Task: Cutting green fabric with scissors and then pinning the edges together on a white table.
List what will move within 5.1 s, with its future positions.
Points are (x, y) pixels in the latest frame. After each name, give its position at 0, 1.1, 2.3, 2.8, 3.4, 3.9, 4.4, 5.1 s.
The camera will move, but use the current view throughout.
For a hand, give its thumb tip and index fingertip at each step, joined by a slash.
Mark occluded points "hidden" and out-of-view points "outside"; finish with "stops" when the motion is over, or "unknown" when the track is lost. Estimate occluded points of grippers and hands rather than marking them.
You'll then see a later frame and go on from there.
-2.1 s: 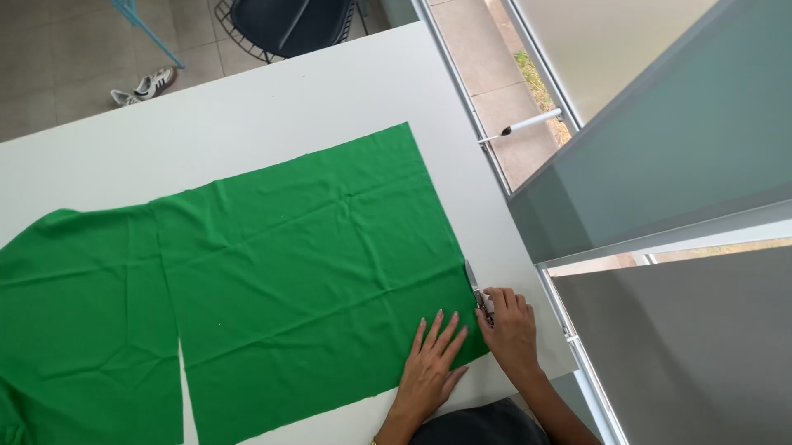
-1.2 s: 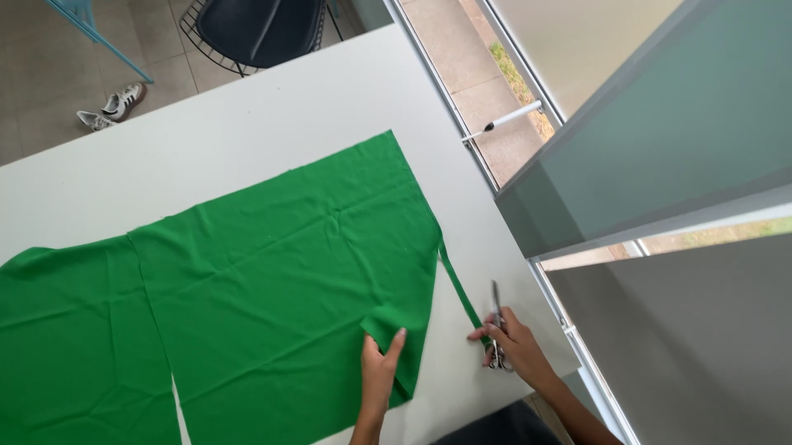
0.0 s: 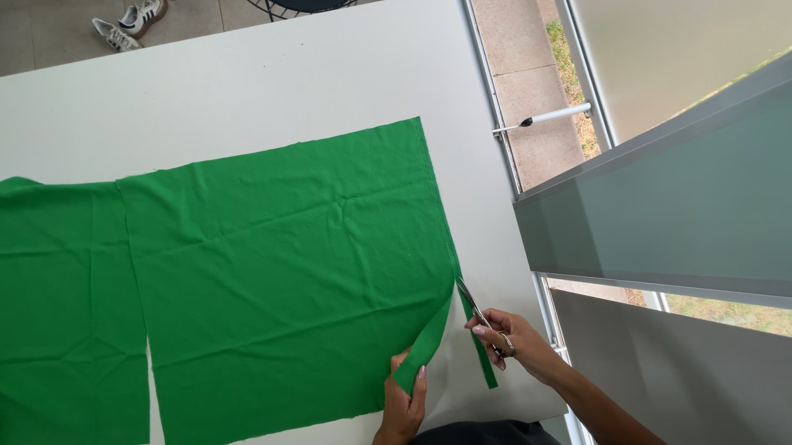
metal scissors: (481, 318) (465, 296) (457, 268) (455, 258) (451, 250) (446, 239) (444, 232) (441, 217)
left hand: (422, 369)/(420, 351) (474, 370)/(486, 337) (476, 371)/(487, 339) stops
right hand: (474, 329)/(468, 333) (444, 305)/(457, 313) (437, 277)/(451, 287) (432, 264)/(450, 276) (429, 258)/(446, 268) (426, 249)/(441, 259) (421, 238)/(440, 249) (418, 220)/(439, 234)

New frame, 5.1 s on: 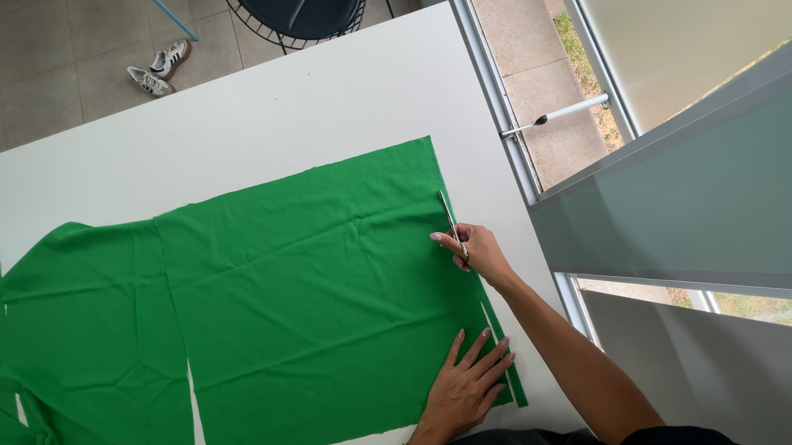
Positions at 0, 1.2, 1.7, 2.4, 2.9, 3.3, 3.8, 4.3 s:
metal scissors: (455, 231) (448, 209) (443, 201) (441, 193) (437, 184) (433, 176) (518, 241) (556, 350)
thin green fabric strip: (491, 316) (491, 316) (491, 316) (491, 316) (491, 316) (491, 316) (487, 358) outside
left hand: (505, 387)/(516, 355) (506, 389)/(518, 357) (507, 390)/(519, 359) (508, 394)/(520, 364) (509, 395)/(520, 366) (508, 398)/(519, 367) (526, 383)/(531, 375) outside
right hand: (433, 236)/(455, 248) (426, 214)/(450, 226) (423, 205)/(439, 217) (418, 196)/(436, 208) (414, 189)/(434, 201) (408, 182)/(431, 193) (498, 236)/(493, 232) (528, 362)/(537, 329)

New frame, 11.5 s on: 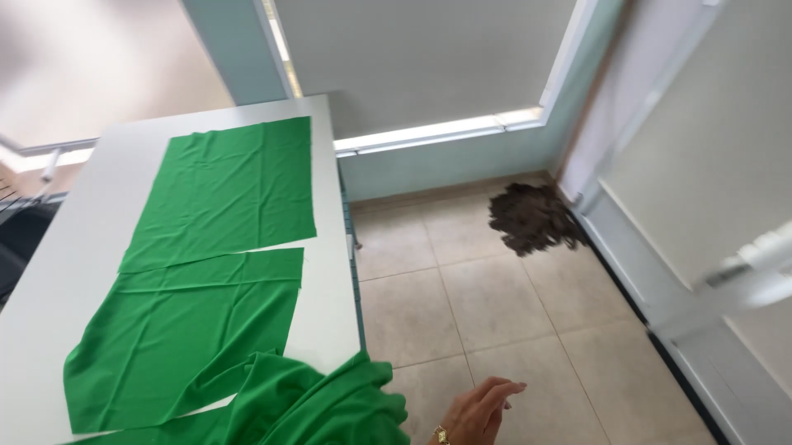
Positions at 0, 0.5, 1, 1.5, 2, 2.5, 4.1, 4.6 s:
metal scissors: hidden hidden hidden (286, 204) (290, 164) (301, 158) hidden hidden
rectangular green fabric panel: (229, 189) (229, 189) (239, 190) (236, 152) (242, 145) (242, 125) (227, 61) (186, 67)
left hand: (489, 397)/(517, 382) (384, 307)/(368, 294) (310, 246)/(290, 256) (283, 252)/(281, 264) (176, 218)/(181, 234) (159, 207)/(171, 213) (245, 121)/(227, 115) (205, 119)/(189, 107)

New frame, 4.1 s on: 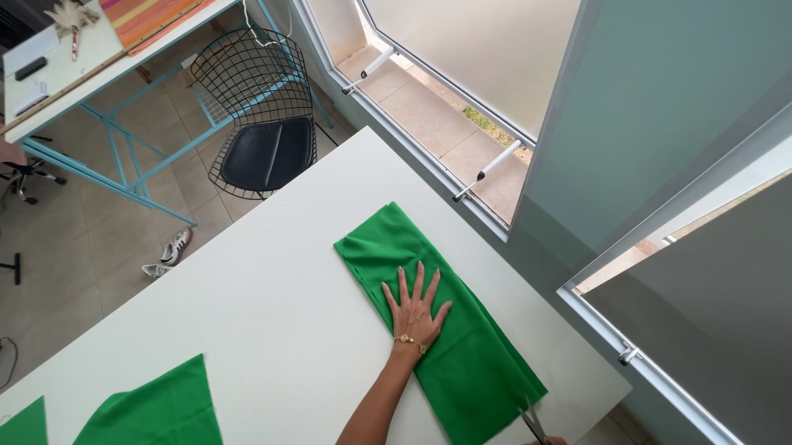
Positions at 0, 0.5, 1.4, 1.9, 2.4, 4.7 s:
metal scissors: hidden hidden outside (384, 318) (428, 313) (268, 427)
rectangular green fabric panel: (439, 321) (410, 242) (378, 221) stops
green fabric piece with curved edge: (158, 410) (158, 410) outside (305, 372) (372, 356) (422, 299)
large green fabric length: (25, 426) (25, 426) (25, 426) (25, 426) (25, 426) outside
left hand: (451, 302)/(441, 271) (428, 234)/(425, 208) outside outside (402, 397)/(387, 362) unknown

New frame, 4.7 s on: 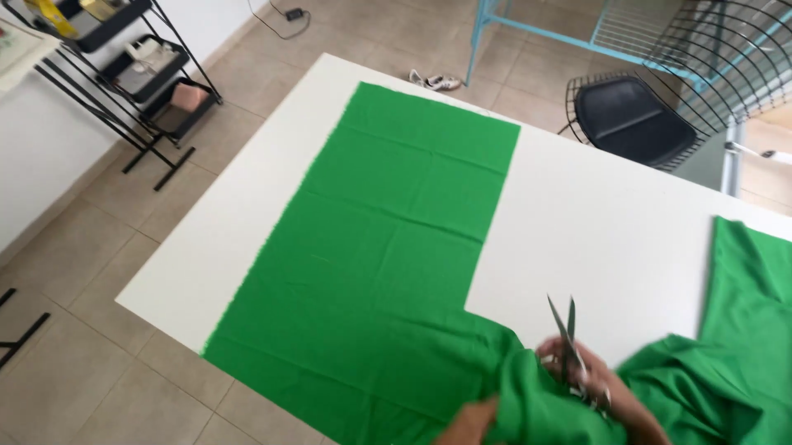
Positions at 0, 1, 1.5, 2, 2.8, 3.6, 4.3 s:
metal scissors: (570, 349) outside outside outside (451, 367) (440, 360) outside
large green fabric length: (384, 297) (383, 310) (380, 312) (372, 373) (364, 318) (365, 307) (397, 249)
right hand: (572, 369)/(542, 349) outside outside outside (426, 373)/(461, 347) (417, 370)/(437, 345) outside

